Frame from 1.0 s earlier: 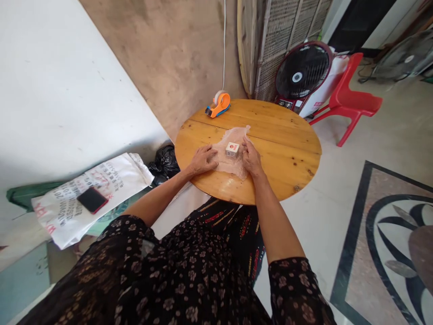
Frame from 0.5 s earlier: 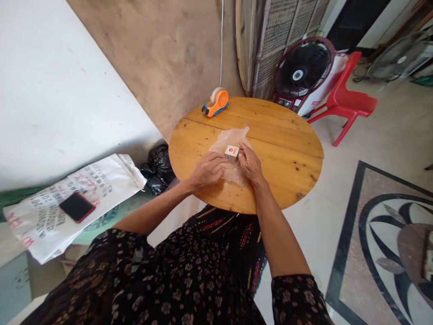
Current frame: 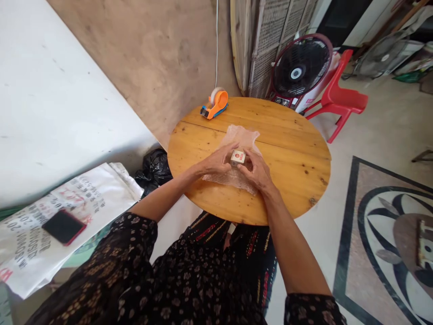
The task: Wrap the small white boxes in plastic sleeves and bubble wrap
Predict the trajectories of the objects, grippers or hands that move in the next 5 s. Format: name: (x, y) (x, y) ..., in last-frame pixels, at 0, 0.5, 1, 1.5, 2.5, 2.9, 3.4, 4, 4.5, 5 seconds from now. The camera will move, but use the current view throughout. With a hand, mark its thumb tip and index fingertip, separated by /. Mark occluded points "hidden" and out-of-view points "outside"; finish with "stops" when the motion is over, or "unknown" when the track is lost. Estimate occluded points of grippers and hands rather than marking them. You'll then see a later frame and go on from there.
small white box with red logo: (238, 158) (242, 159) (282, 158) (285, 161) stops
left hand: (229, 166)/(239, 144) (233, 170)/(240, 146) (233, 175)/(241, 150) (234, 177)/(243, 154) (232, 175)/(235, 150) (229, 167)/(233, 153) (226, 162)/(232, 153) (225, 164)/(232, 154) (225, 166)/(236, 151) (232, 173)/(235, 151)
right hand: (238, 166)/(240, 148) (238, 165)/(243, 154) (277, 164)/(286, 152) (254, 171)/(251, 166) (246, 157)/(245, 151) (246, 157)/(248, 151) stops

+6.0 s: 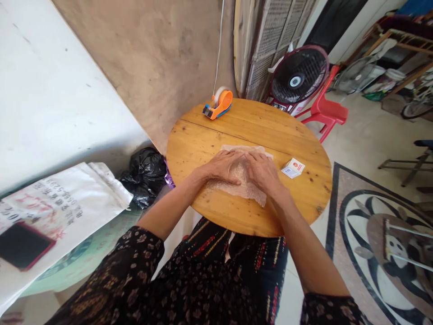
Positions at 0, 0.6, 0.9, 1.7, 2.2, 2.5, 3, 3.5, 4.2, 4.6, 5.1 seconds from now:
left hand: (240, 185)/(244, 155) (239, 186)/(243, 156) (240, 174)/(243, 160) (242, 162)/(237, 144) (246, 167)/(245, 148) (245, 169)/(240, 147) (244, 167)/(240, 147) (248, 171)/(247, 151) (248, 173)/(247, 151) (247, 173)/(246, 152) (248, 183)/(252, 160)
right hand: (250, 164)/(245, 156) (247, 156)/(249, 146) (247, 157)/(249, 147) (247, 156)/(250, 146) (247, 156)/(250, 146) (247, 155)/(250, 146) (247, 156)/(252, 146) (248, 155)/(252, 146) (251, 164)/(247, 159) (262, 165)/(260, 160) (264, 167)/(261, 164)

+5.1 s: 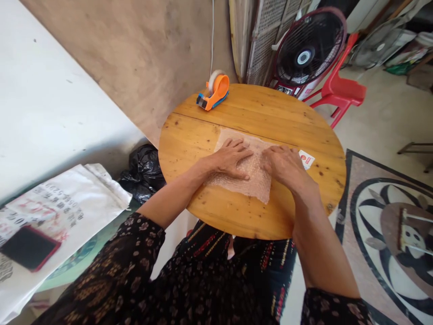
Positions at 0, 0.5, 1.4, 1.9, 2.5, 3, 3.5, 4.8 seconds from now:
small white box with red logo: (304, 161) (304, 161) (304, 161) (301, 162) (284, 146) (245, 160) stops
left hand: (247, 180)/(253, 154) (246, 179)/(253, 154) (234, 171)/(240, 147) (232, 171)/(241, 148) (233, 171)/(241, 149) (231, 171)/(240, 150) (231, 172)/(242, 147) (235, 168)/(245, 143)
right hand: (266, 162)/(263, 158) (263, 186)/(258, 182) (253, 163)/(260, 149) (292, 157)/(295, 144) (277, 159)/(287, 133) (244, 168)/(241, 152) (242, 166)/(238, 148) (244, 170)/(245, 146)

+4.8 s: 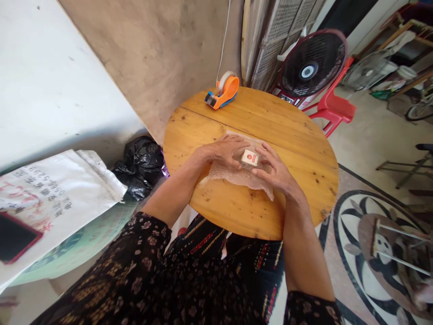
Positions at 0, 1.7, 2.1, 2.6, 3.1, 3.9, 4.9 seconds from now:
pinkish bubble wrap sheet: (242, 163) (242, 154) (245, 154) (251, 154) (251, 155) (251, 153) (242, 148)
left hand: (240, 169)/(251, 146) (244, 163)/(237, 162) (253, 146)/(250, 157) (251, 153)/(244, 152) (247, 150)/(243, 152) (248, 151)/(243, 152) (236, 150)/(229, 151)
right hand: (251, 171)/(252, 149) (254, 173)/(251, 175) (260, 161)/(258, 163) (261, 156)/(261, 160) (259, 156)/(262, 161) (260, 156)/(252, 156) (252, 159)/(251, 155)

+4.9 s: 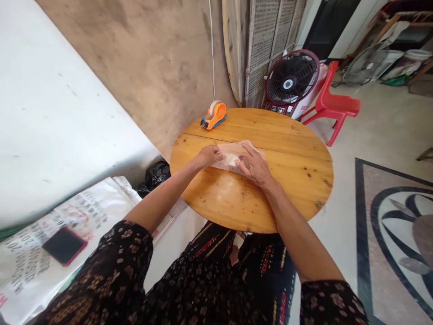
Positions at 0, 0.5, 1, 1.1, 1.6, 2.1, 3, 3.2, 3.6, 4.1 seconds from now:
pinkish bubble wrap sheet: (231, 156) (232, 156) (233, 156) (233, 156) (237, 153) (239, 152) (241, 155) (243, 152) (245, 155) (247, 156)
left hand: (223, 157)/(216, 158) (224, 160)/(220, 160) (235, 158)/(226, 158) (234, 158)/(226, 158) (234, 156)/(233, 155) (238, 156)/(237, 157) (234, 165)/(241, 165) (235, 166)/(237, 167) (236, 163)/(237, 167) (237, 164)/(241, 165)
right hand: (237, 163)/(237, 159) (237, 163)/(237, 160) (236, 163)/(236, 159) (236, 163)/(236, 159) (236, 163)/(236, 160) (237, 163)/(235, 158) (237, 165)/(237, 156) (238, 166)/(239, 155) (243, 161)/(242, 152) (249, 153)/(245, 147)

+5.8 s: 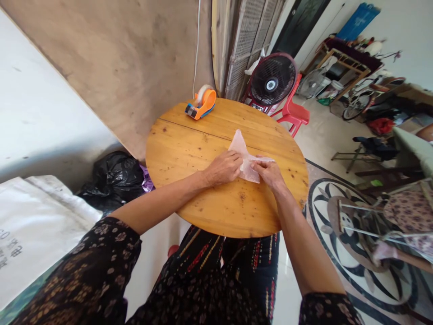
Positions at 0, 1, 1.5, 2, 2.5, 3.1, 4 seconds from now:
pinkish bubble wrap sheet: (248, 160) (248, 158) (248, 158) (246, 153) stops
right hand: (251, 165)/(251, 168) (249, 163)/(256, 168) (250, 162)/(257, 162) (248, 158)/(255, 157) (243, 154)/(248, 150) (242, 169)/(246, 153) (246, 167)/(247, 155)

